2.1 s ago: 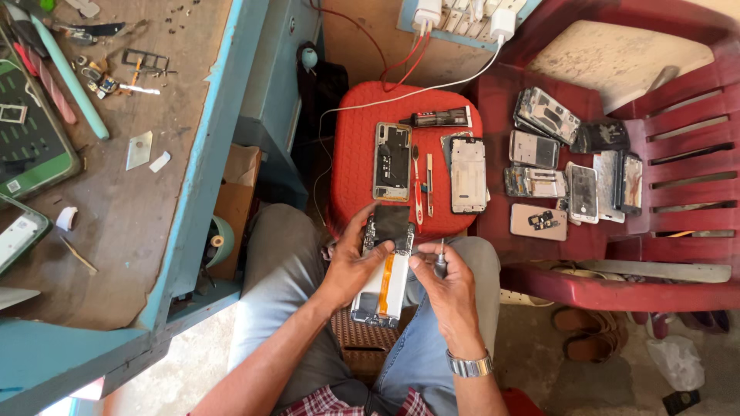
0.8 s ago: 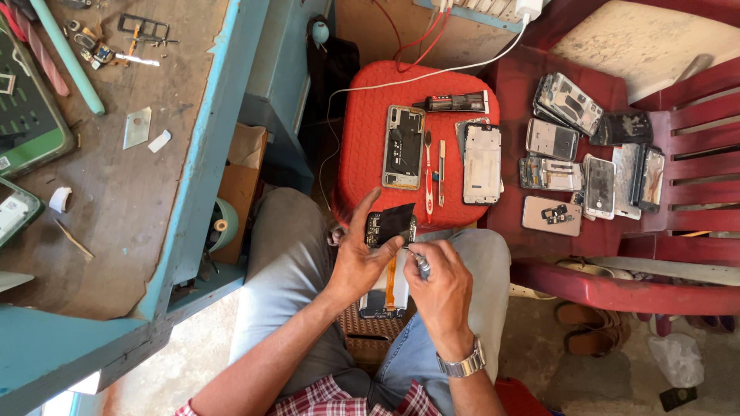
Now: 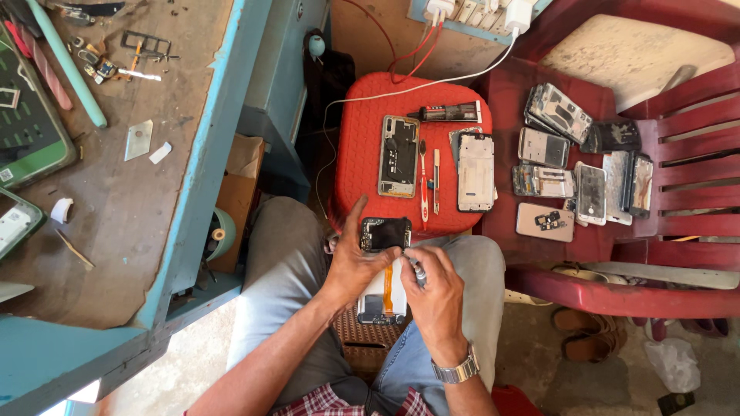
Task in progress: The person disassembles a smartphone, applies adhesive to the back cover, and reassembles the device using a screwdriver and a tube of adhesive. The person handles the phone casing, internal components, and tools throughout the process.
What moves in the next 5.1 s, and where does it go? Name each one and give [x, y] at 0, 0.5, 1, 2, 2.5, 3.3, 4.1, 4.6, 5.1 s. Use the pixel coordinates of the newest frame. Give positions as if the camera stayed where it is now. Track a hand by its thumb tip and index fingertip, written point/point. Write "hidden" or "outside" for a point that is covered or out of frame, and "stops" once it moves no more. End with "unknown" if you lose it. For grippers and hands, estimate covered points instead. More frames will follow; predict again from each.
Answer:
opened smartphone with orange flex cable: [384, 272] [385, 272] [387, 273] [448, 309] [475, 332] [470, 332] [475, 326] stops
small precision screwdriver: [417, 272] [416, 274] [414, 268] [496, 315] [524, 338] [508, 335] [513, 330] stops
left hand: [399, 252]/[364, 197] [401, 253]/[367, 197] [403, 255]/[368, 200] [460, 287]/[425, 219] [471, 298]/[480, 257] [477, 314]/[483, 304] [488, 314]/[493, 297] [489, 310]/[494, 298] [488, 306]/[491, 297]
right hand: [403, 261]/[409, 252] [405, 260]/[412, 250] [408, 261]/[417, 253] [476, 298]/[487, 286] [505, 323]/[511, 313] [495, 319]/[501, 313] [495, 314]/[507, 304] stops

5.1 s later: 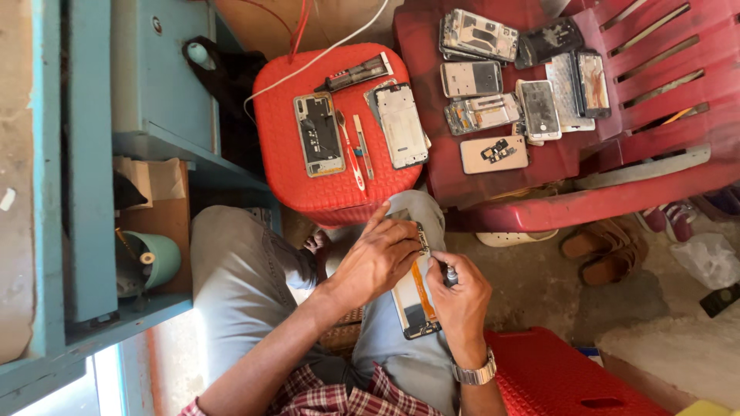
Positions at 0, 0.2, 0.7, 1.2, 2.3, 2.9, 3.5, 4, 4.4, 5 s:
small precision screwdriver: [449, 274] [449, 273] [448, 270] [449, 270] [448, 264] [449, 264] [448, 265] [445, 264] [445, 264] [467, 265]

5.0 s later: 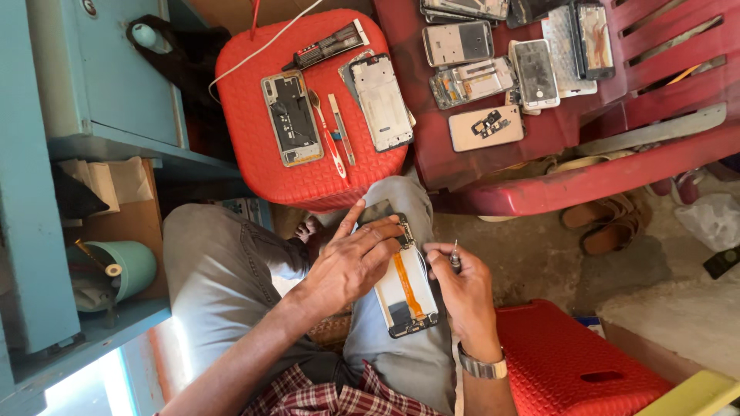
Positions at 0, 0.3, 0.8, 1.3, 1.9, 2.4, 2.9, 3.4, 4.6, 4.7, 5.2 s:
small precision screwdriver: [456, 260] [454, 258] [447, 262] [439, 260] [428, 264] [446, 250] stops
left hand: [386, 259]/[396, 244] [385, 259]/[399, 244] [392, 257]/[403, 237] [389, 249]/[400, 229] [389, 264]/[404, 246] [388, 264]/[405, 246] [388, 261]/[399, 241] [386, 260]/[401, 246] [387, 258]/[409, 249] [386, 257]/[409, 248] [386, 258]/[400, 247]
right hand: [432, 254]/[426, 247] [429, 256]/[420, 250] [413, 258]/[416, 249] [415, 250]/[419, 247] stops

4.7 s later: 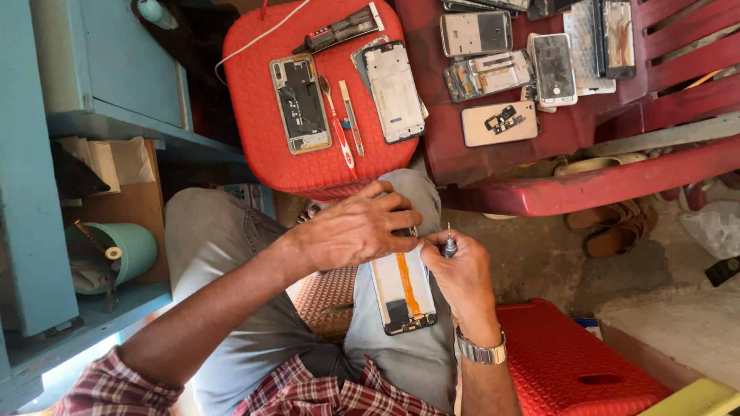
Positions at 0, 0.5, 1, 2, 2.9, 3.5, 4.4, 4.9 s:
opened smartphone with orange flex cable: [399, 272] [400, 272] [398, 271] [398, 272] [400, 271] [399, 275] [378, 282] [375, 285]
small precision screwdriver: [449, 246] [449, 247] [447, 247] [447, 246] [448, 246] [448, 251] [429, 269] [427, 272]
left hand: [393, 251]/[418, 243] [393, 252]/[408, 241] [394, 252]/[409, 239] [391, 253]/[412, 243] [397, 252]/[416, 242] [391, 249]/[373, 203] [387, 261]/[374, 227] [379, 265]/[367, 234]
right hand: [424, 245]/[422, 249] [421, 245]/[421, 248] [421, 243]/[420, 247] [421, 245]/[420, 248] [424, 247]/[422, 249] [421, 246]/[421, 246] [401, 264]/[404, 255] [398, 268]/[399, 259]

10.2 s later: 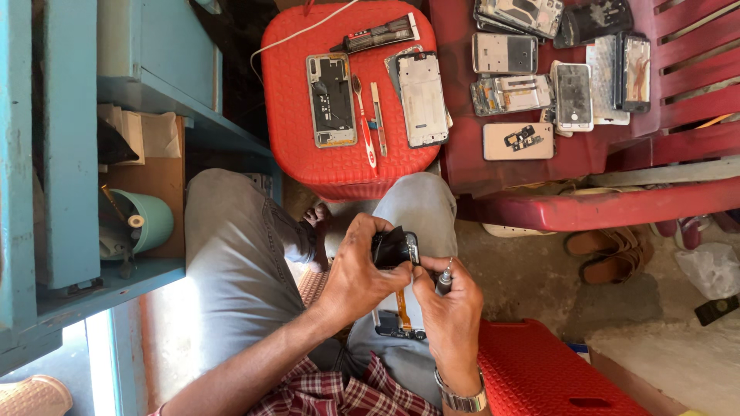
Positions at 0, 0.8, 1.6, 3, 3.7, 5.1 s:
right hand: [416, 269]/[417, 263] [416, 272]/[417, 264] [416, 271]/[417, 264] [434, 284]/[427, 268] [427, 280]/[426, 276] [421, 263]/[424, 274]

